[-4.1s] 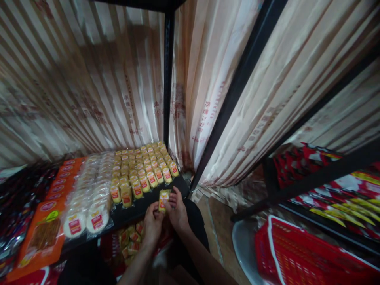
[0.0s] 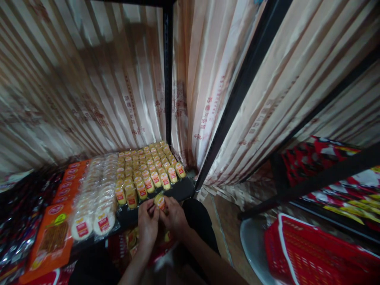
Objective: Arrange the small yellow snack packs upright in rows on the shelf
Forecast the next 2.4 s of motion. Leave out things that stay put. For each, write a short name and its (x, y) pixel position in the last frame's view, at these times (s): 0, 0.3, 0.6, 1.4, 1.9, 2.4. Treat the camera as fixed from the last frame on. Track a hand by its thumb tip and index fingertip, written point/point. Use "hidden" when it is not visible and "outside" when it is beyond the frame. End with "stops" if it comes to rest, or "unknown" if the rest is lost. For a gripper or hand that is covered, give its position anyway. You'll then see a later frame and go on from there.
small yellow snack pack: (159, 201) (160, 190) (158, 188) (158, 186) (157, 185) (156, 183)
left hand: (155, 207)/(152, 201) (156, 198)/(155, 192) (156, 196)/(157, 191) (160, 198)/(162, 191) (162, 195)/(164, 188) (160, 193)/(165, 186)
right hand: (161, 210)/(161, 200) (161, 195)/(161, 183) (164, 192)/(161, 181) (176, 185)/(174, 176) (173, 177)/(180, 167) (169, 173)/(178, 162)

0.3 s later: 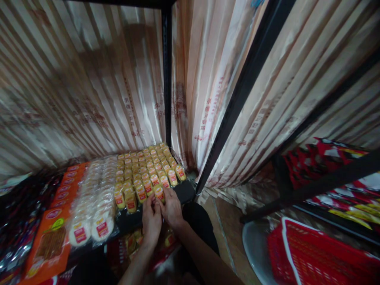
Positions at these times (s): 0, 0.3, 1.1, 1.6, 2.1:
small yellow snack pack: (159, 194) (158, 192) (157, 189) (157, 188) (155, 186)
left hand: (155, 202)/(154, 196) (155, 200)/(157, 194) (160, 202)/(162, 195) (162, 199)/(163, 191) (160, 196)/(165, 190)
right hand: (160, 199)/(161, 186) (164, 196)/(161, 184) (176, 189)/(174, 179) (173, 180)/(180, 170) (168, 176)/(178, 164)

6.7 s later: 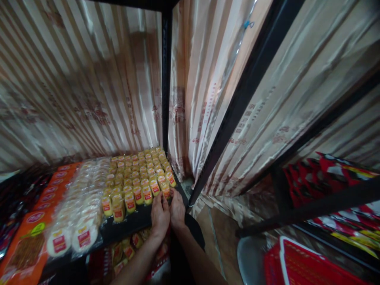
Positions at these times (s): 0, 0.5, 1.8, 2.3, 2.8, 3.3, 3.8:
small yellow snack pack: hidden hidden hidden hidden (136, 248) (153, 209) (157, 195)

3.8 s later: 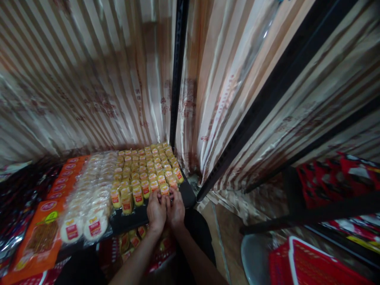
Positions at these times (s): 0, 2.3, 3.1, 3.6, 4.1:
small yellow snack pack: hidden (139, 240) (147, 216) (147, 198) (147, 196)
left hand: (162, 196)/(161, 191) (139, 240)/(138, 238) (145, 227)/(142, 224) (146, 207)/(146, 207) (144, 205)/(143, 205)
right hand: (169, 197)/(168, 190) (143, 241)/(141, 243) (151, 220)/(152, 208) (151, 205)/(150, 198) (153, 208)/(149, 199)

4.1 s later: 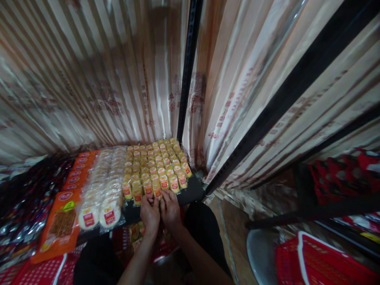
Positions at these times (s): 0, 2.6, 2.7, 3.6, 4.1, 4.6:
small yellow snack pack: hidden hidden hidden (129, 203) (126, 198) (127, 194)
left hand: (155, 198)/(153, 198) (149, 236)/(148, 238) unknown

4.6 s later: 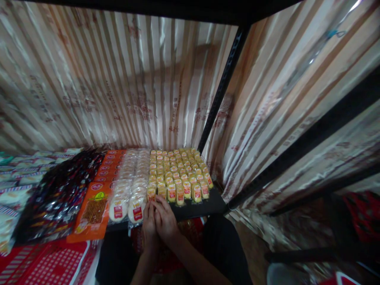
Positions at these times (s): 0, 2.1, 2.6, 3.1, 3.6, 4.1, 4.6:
small yellow snack pack: hidden hidden hidden (156, 237) (162, 233) (168, 200) (168, 199)

